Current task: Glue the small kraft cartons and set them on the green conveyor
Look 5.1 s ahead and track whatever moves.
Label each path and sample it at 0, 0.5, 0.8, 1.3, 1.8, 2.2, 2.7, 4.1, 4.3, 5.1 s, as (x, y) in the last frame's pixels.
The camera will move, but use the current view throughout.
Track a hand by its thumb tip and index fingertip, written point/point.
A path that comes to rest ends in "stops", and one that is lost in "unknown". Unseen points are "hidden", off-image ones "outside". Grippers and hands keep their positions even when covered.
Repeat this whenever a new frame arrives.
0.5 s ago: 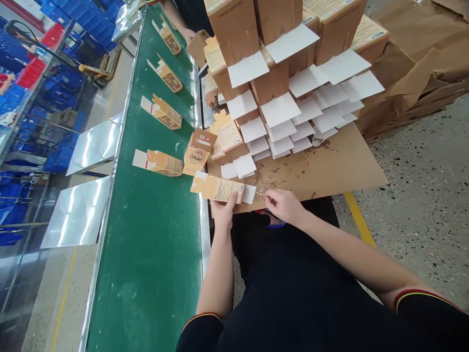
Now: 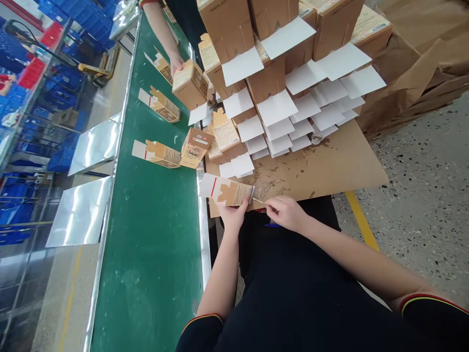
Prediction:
thin wooden glue stick: (259, 201) (273, 211) (285, 207) (295, 194) (319, 171) (323, 139) (252, 205) (278, 203) (300, 193) (320, 139)
small kraft carton: (232, 193) (237, 191) (161, 214) (152, 102) stops
small kraft carton: (195, 147) (195, 147) (195, 147) (195, 147) (176, 138) (196, 195) (211, 191) (154, 217) (141, 154) (141, 154)
small kraft carton: hidden (214, 152) (214, 152) (214, 152) (214, 152) (214, 152) (214, 152) (214, 152) (214, 152) (198, 170)
left hand: (248, 194)/(229, 187) (250, 193)/(225, 188) (194, 202)/(163, 206) (166, 175)/(151, 174) (186, 149)/(175, 140) (212, 200)/(203, 186) (232, 198)/(217, 187) (184, 208)/(157, 213) (170, 211)/(142, 217) (202, 174)/(202, 172)
right hand: (267, 205)/(267, 213) (283, 214)/(281, 223) (291, 211)/(290, 215) (301, 199)/(301, 203) (323, 176)/(321, 179) (328, 142)/(330, 145) (263, 206)/(262, 212) (286, 208)/(286, 214) (305, 197)/(303, 202) (321, 144)/(328, 149)

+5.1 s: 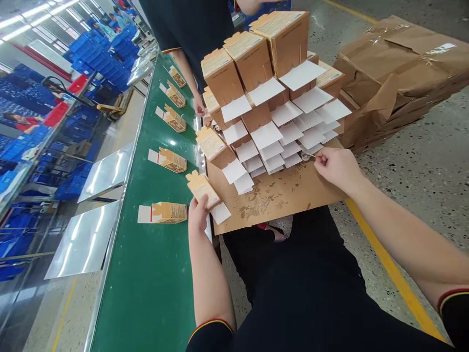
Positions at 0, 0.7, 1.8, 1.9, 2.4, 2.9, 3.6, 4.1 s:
thin wooden glue stick: (310, 155) (256, 214) (271, 222) (275, 221) (299, 207) (303, 187) (304, 166) (256, 206)
small kraft carton: (203, 190) (218, 207) (231, 210) (211, 213) (168, 156) stops
small kraft carton: (215, 147) (215, 147) (215, 147) (215, 147) (215, 147) (215, 147) (214, 205) (221, 203)
left hand: (206, 193)/(205, 191) (233, 209)/(216, 200) (247, 214)/(224, 207) (228, 213)/(199, 211) (167, 234)/(140, 249) (215, 143)/(215, 148) (226, 208)/(211, 194) (239, 205)/(224, 200)
right hand: (311, 159)/(318, 164) (263, 217)/(264, 224) (280, 226)/(279, 235) (284, 224)/(282, 232) (306, 210)/(305, 214) (308, 192)/(306, 195) (307, 172)/(306, 175) (261, 210)/(263, 217)

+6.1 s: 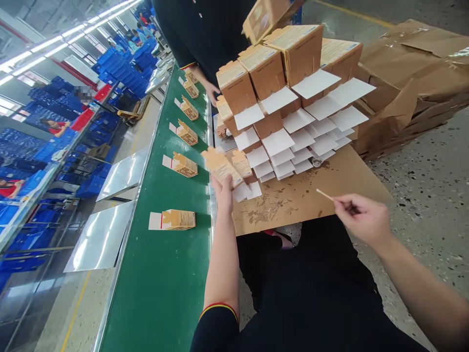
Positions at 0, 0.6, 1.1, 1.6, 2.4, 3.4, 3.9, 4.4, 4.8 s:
thin wooden glue stick: (325, 196) (320, 161) (269, 218) (273, 229) (289, 221) (320, 207) (340, 202) (323, 163) (299, 188)
small kraft carton: (223, 169) (229, 208) (235, 208) (245, 214) (178, 232) (187, 205) (181, 150) stops
small kraft carton: (242, 164) (242, 164) (242, 164) (242, 164) (242, 164) (242, 164) (242, 164) (240, 180) (238, 198)
left hand: (228, 174)/(217, 166) (243, 211)/(230, 201) (249, 213)/(232, 206) (260, 218)/(237, 212) (183, 234)/(156, 247) (192, 204)/(172, 194) (176, 217)/(157, 219) unknown
right hand: (333, 200)/(331, 202) (322, 160)/(331, 167) (277, 223)/(278, 231) (281, 232)/(283, 242) (296, 224)/(297, 231) (327, 212)/(327, 216) (345, 208)/(344, 211) (328, 167)/(330, 171) (305, 194)/(304, 198)

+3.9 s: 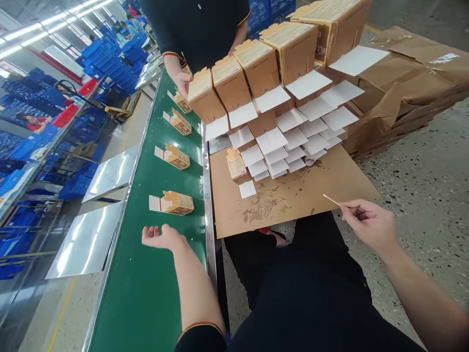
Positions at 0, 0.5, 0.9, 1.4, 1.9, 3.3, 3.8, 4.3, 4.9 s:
thin wooden glue stick: (332, 200) (316, 163) (294, 187) (261, 218) (278, 229) (314, 207) (326, 176) (314, 162) (268, 216)
small kraft carton: (237, 166) (235, 181) (233, 197) (240, 200) (237, 204) (182, 148) stops
small kraft carton: (205, 96) (205, 96) (205, 96) (205, 96) (205, 96) (205, 98) (183, 169) (229, 202) (236, 202)
right hand: (337, 206)/(336, 209) (321, 167)/(322, 171) (299, 193)/(298, 197) (268, 220)/(270, 228) (286, 232)/(286, 241) (322, 213)/(320, 217) (331, 181)/(331, 186) (322, 164)/(320, 167) (274, 221)/(276, 230)

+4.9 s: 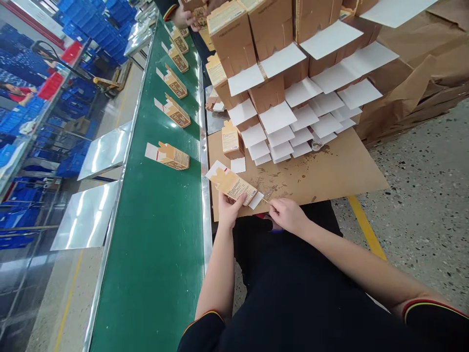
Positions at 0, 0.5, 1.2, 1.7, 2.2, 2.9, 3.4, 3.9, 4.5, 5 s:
thin wooden glue stick: (266, 201) (274, 211) (287, 208) (310, 187) (326, 152) (262, 199) (261, 209) (273, 215) (271, 210) (321, 199)
small kraft carton: (234, 186) (242, 195) (172, 212) (159, 119) stops
small kraft carton: hidden hidden hidden (212, 138) (207, 143) (227, 185) (224, 189) (220, 195) (161, 210) (156, 146)
left hand: (245, 193)/(233, 186) (253, 203)/(238, 192) (194, 207)/(169, 208) (171, 195)/(160, 198) (205, 151)/(203, 152) (242, 190)/(230, 181) unknown
right hand: (272, 207)/(273, 215) (282, 215)/(281, 224) (292, 213)/(291, 219) (315, 193)/(315, 197) (329, 160)/(330, 164) (271, 202)/(271, 209) (270, 213)/(272, 222) (280, 219)/(280, 226) (279, 214)/(279, 221) (328, 206)/(326, 209)

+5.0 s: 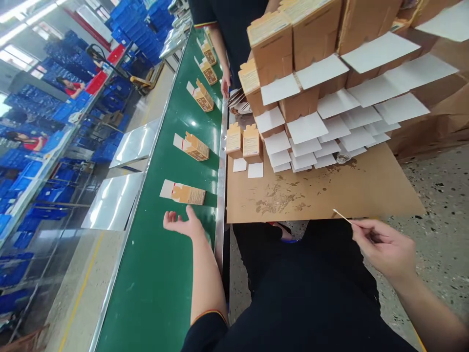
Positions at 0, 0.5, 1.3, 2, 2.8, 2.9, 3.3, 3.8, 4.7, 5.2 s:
thin wooden glue stick: (342, 216) (336, 212) (326, 174) (277, 213) (296, 225) (295, 225) (296, 218) (326, 211) (347, 160) (283, 211)
small kraft carton: (234, 141) (237, 156) (244, 189) (256, 193) (185, 211) (186, 211) (187, 197) stops
small kraft carton: hidden hidden hidden hidden (230, 144) (230, 144) (230, 144) (230, 146) (234, 184) (238, 191)
right hand: (350, 225)/(348, 227) (347, 221)/(343, 223) (327, 185)/(326, 188) (286, 218)/(287, 227) (304, 230)/(304, 236) (301, 230)/(301, 234) (306, 224)/(307, 230) (334, 218)/(332, 222) (351, 170)/(349, 170) (294, 216)/(292, 223)

